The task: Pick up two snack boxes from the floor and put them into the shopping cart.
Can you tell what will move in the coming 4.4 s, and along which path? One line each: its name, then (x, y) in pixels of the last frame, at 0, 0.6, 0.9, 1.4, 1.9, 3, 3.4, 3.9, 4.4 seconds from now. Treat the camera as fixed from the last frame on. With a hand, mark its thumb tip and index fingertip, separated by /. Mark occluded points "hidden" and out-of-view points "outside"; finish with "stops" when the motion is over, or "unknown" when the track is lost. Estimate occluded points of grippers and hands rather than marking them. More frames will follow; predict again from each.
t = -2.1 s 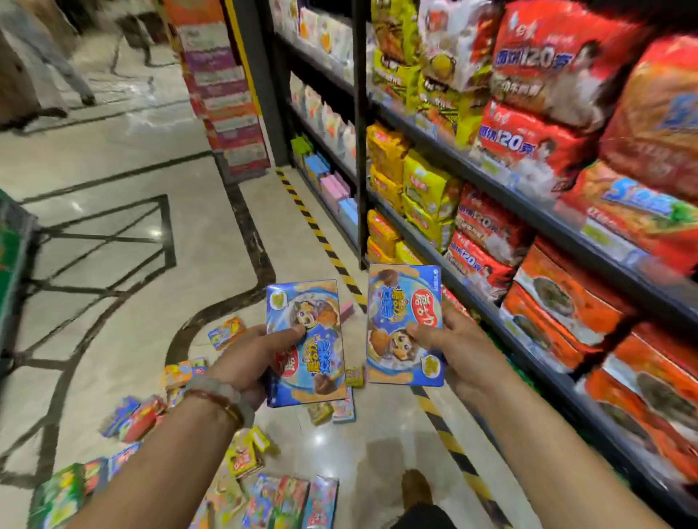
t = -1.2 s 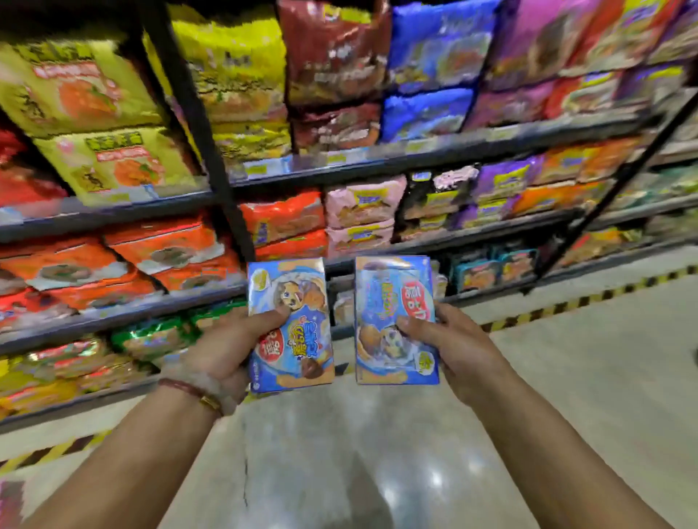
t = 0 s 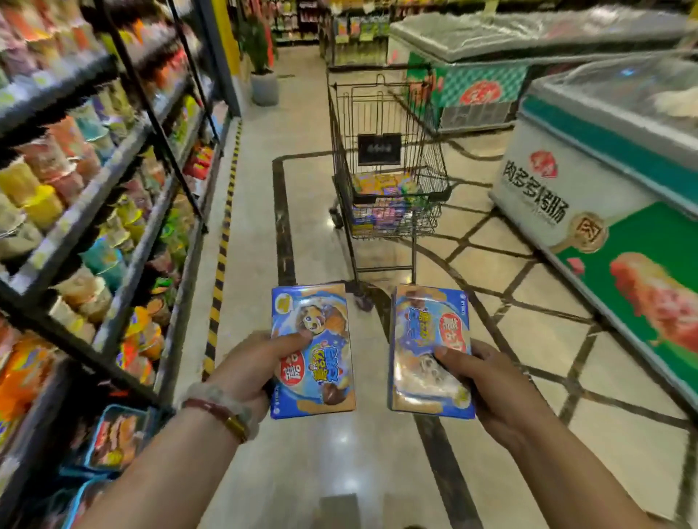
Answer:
blue snack box with cartoon swirl: (312, 350) (418, 204) (401, 181) (373, 137) (375, 131) (351, 169) stops
blue snack box with cartoon swirl: (432, 351) (479, 239) (460, 203) (420, 169) (406, 155) (370, 182) stops
left hand: (313, 333)/(319, 337) (417, 198)/(418, 203) (400, 174)/(401, 181) (373, 136)/(374, 140) (375, 126)/(372, 135) (360, 172)/(355, 178) (355, 174)/(352, 173) (364, 140)/(363, 135) (357, 59)/(343, 61)
right hand: (435, 354)/(426, 344) (484, 212)/(481, 217) (459, 171)/(458, 179) (416, 139)/(417, 150) (403, 127)/(405, 138) (367, 170)/(369, 168) (361, 174)/(360, 177) (366, 138)/(363, 130) (368, 46)/(362, 39)

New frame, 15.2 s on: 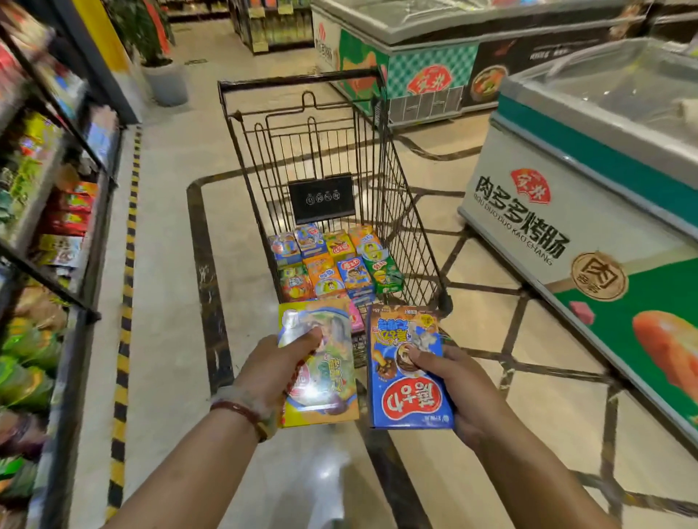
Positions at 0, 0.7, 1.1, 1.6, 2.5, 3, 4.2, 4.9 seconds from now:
yellow-green snack box: (317, 363) (318, 253) (304, 269) (295, 265) (293, 259) (293, 259) hidden hidden
dark blue and brown snack box: (409, 366) (361, 253) (337, 267) (321, 268) (320, 253) (320, 253) hidden hidden
left hand: (328, 329)/(321, 336) (312, 236)/(307, 249) (299, 258)/(296, 268) (305, 266)/(300, 270) (281, 148)/(278, 145) (225, 72)/(167, 42) unknown
right hand: (405, 352)/(405, 350) (353, 239)/(360, 247) (331, 257)/(338, 263) (322, 263)/(322, 254) (300, 164)/(293, 138) (279, 56)/(228, 45) unknown

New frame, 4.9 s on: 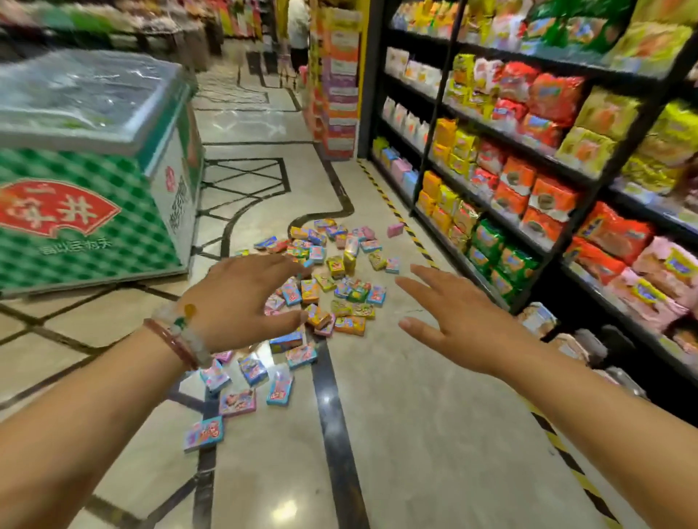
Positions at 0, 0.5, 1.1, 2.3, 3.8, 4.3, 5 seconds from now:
pink snack box: (238, 402) (238, 402) (238, 402) (243, 382) (236, 248) (345, 355) hidden
light blue snack box: (280, 387) (280, 387) (280, 387) (272, 373) (293, 274) (407, 451) hidden
left hand: (303, 313)/(299, 278) (220, 256)/(212, 237) (220, 325)/(216, 321) (247, 385)/(241, 376) (248, 244)/(254, 244) (369, 351)/(373, 357) unknown
right hand: (393, 310)/(387, 260) (283, 258)/(283, 249) (260, 329)/(263, 326) (271, 373)/(273, 366) (303, 273)/(305, 271) (416, 453)/(422, 453) unknown

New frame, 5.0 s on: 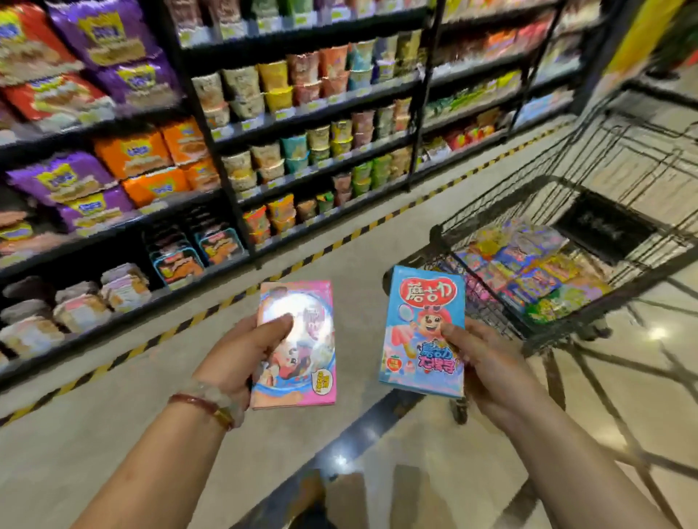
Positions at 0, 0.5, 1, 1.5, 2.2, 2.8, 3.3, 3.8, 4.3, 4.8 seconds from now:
pink snack box: (294, 344) (417, 221) (486, 215) (487, 243) (470, 253) (470, 249) (471, 245) (471, 245) hidden hidden
light blue snack box: (424, 330) (489, 250) (536, 249) (495, 281) (492, 268) (495, 265) (495, 265) (495, 265) hidden hidden
left hand: (297, 314)/(305, 317) (419, 210)/(425, 216) (490, 207)/(483, 205) (485, 241)/(482, 233) (470, 264)/(476, 256) (507, 214)/(510, 209) (507, 58)/(510, 47) (460, 64)/(445, 40) (225, 136)/(201, 96) outside
right hand: (440, 323)/(432, 317) (502, 250)/(498, 247) (547, 247)/(549, 246) (502, 275)/(503, 282) (484, 266)/(494, 261) (512, 223)/(520, 213) (545, 71)/(554, 43) (483, 77)/(480, 40) (272, 132)/(249, 98) outside

